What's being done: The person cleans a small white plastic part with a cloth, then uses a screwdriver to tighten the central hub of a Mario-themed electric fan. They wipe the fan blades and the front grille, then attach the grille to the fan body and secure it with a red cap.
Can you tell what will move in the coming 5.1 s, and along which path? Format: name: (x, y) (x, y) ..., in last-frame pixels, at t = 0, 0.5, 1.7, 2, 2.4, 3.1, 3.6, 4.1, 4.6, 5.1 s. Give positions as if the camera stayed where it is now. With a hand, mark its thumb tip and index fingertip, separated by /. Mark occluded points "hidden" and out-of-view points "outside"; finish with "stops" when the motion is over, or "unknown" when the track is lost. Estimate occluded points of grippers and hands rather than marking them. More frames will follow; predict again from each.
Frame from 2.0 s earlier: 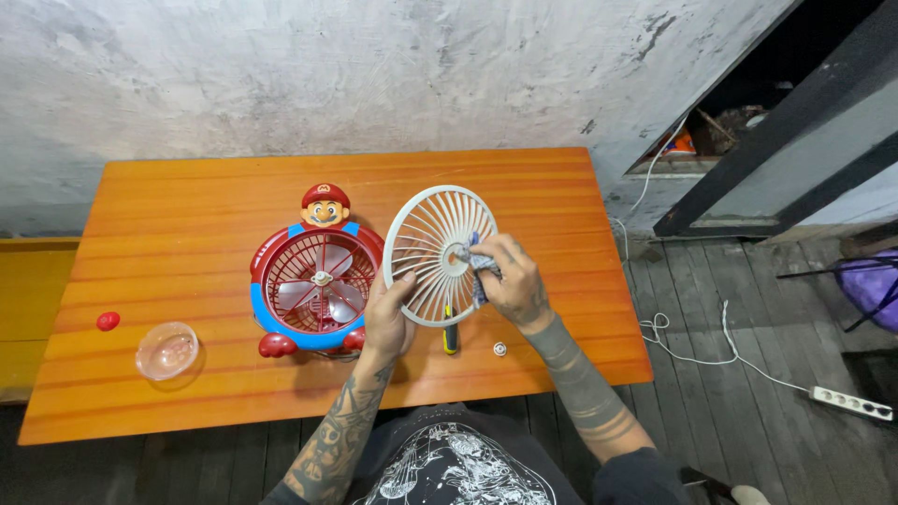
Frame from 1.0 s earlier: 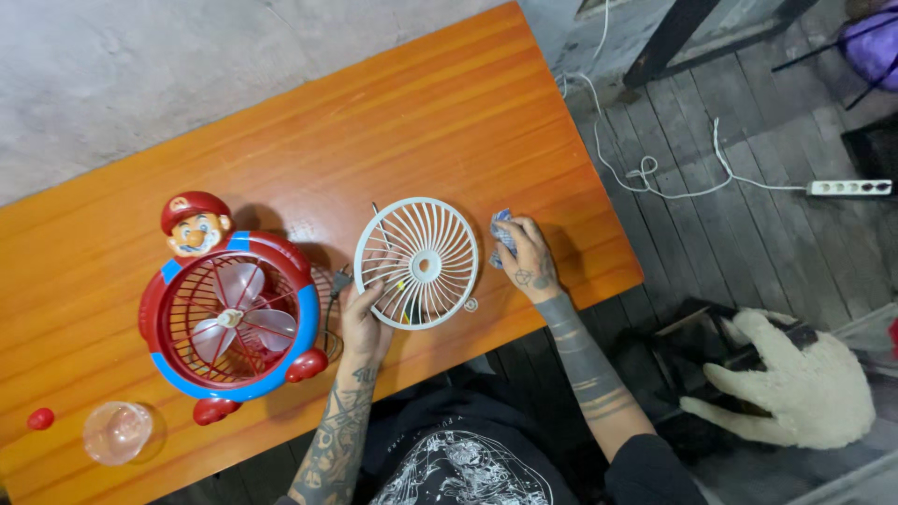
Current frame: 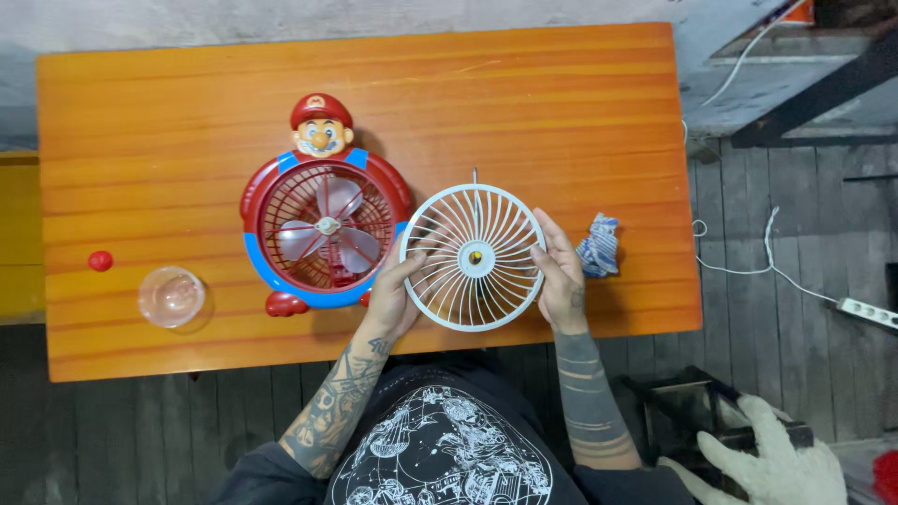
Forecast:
white round fan grille: (473, 257) (349, 231) (313, 226) (314, 225) (314, 219) (324, 222) (327, 222) (322, 216) (343, 220) (343, 220)
left hand: (420, 254)/(424, 219) (286, 239)/(271, 211) (255, 229)/(232, 200) (248, 230)/(233, 201) (275, 238)/(238, 195) (299, 243)/(270, 192) (305, 248)/(283, 198) (306, 251)/(297, 209) (439, 310)/(445, 282) (538, 313)/(540, 287)
right hand: (534, 248)/(535, 212) (406, 224)/(415, 185) (339, 244)/(360, 219) (320, 293)/(357, 339) (328, 237)/(342, 194) (322, 252)/(344, 188) (326, 253)/(347, 191) (362, 254)/(383, 219) (481, 296)/(496, 271) (557, 303)/(564, 278)

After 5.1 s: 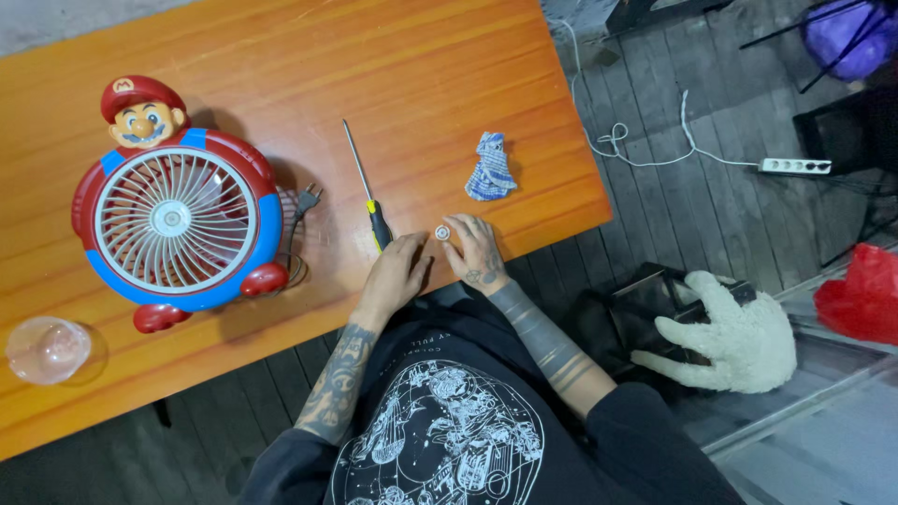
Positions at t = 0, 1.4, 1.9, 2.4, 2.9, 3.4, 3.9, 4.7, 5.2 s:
blue and white checked cloth: (490, 170) (490, 170) (490, 170) (480, 181) (504, 179) (513, 176) (484, 177) (447, 198) (443, 224)
small white plastic hub nut: (442, 233) (436, 227) (472, 216) (447, 210) (459, 202) (452, 185) (444, 163) (425, 194) (416, 210)
left hand: (427, 258)/(423, 232) (439, 229)/(437, 213) (480, 222)/(473, 197) (464, 215)/(449, 195) (478, 214)/(463, 186) (506, 193)/(499, 144) (447, 182)/(452, 162) (420, 198)/(420, 182) (404, 219)/(405, 207)
right hand: (447, 243)/(446, 217) (469, 238)/(480, 206) (477, 219)/(474, 208) (496, 173)/(497, 141) (527, 154)/(516, 148) (532, 169)/(524, 146) (482, 181)/(484, 162) (439, 196)/(434, 185) (443, 221)/(434, 212)

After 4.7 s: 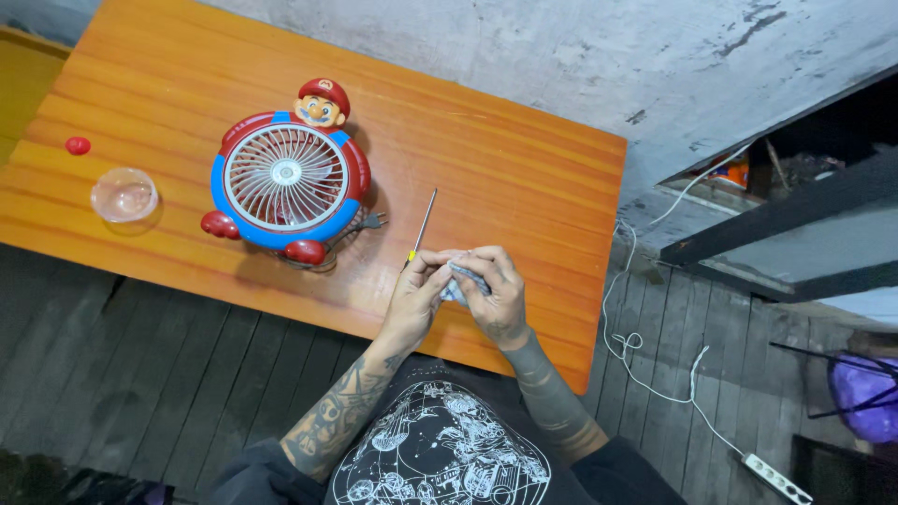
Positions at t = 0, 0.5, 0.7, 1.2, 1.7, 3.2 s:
blue and white checked cloth: (462, 282) (447, 302) (464, 299) (492, 309) stops
small white plastic hub nut: (450, 275) (435, 281) (421, 284) (373, 281) (292, 259) (281, 196)
left hand: (444, 269)/(450, 259) (422, 280)/(428, 273) (413, 286)/(416, 280) (373, 289)/(372, 271) (297, 272)/(297, 242) (268, 221)/(265, 200)
right hand: (457, 274)/(459, 263) (449, 299)/(446, 288) (465, 295)/(462, 284) (437, 279)/(445, 258) (286, 261)/(294, 251) (278, 201)/(285, 190)

